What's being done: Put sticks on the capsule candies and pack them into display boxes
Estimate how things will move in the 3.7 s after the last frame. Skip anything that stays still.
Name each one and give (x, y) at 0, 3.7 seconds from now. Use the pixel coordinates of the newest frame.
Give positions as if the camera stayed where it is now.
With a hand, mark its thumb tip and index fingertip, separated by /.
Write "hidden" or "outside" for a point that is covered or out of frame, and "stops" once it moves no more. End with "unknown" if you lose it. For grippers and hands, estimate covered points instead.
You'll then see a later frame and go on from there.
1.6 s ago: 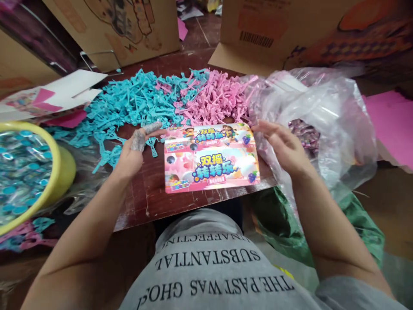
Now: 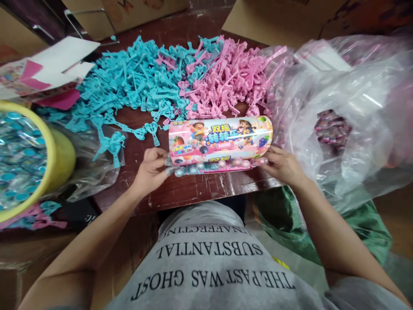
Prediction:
colorful candy display box: (219, 146) (228, 159)

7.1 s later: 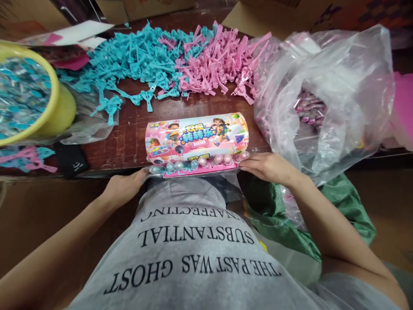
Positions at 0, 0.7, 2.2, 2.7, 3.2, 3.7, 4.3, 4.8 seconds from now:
colorful candy display box: (197, 146) (197, 146) (187, 150) (182, 133) (176, 107) (177, 123) (184, 141) (184, 140)
clear plastic wrapping bag: (195, 189) (195, 185) (188, 168) (182, 148) (173, 117) (176, 122) (184, 141) (184, 139)
right hand: (242, 168)/(237, 169) (249, 158)/(248, 157) (226, 126)/(227, 132) unknown

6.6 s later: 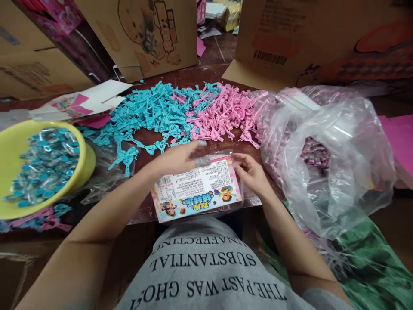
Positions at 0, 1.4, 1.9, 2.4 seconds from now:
clear plastic wrapping bag: (198, 187) (206, 186) (205, 188) hidden
left hand: (196, 159)/(198, 148) (205, 150)/(211, 151) (207, 149)/(211, 151) (160, 156)/(162, 156)
right hand: (232, 163)/(232, 159) (224, 156)/(229, 153) (220, 150)/(226, 153) unknown

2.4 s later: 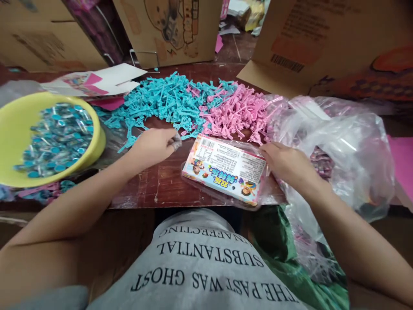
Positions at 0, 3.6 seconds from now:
left hand: (175, 144)/(176, 145) (186, 132)/(190, 127)

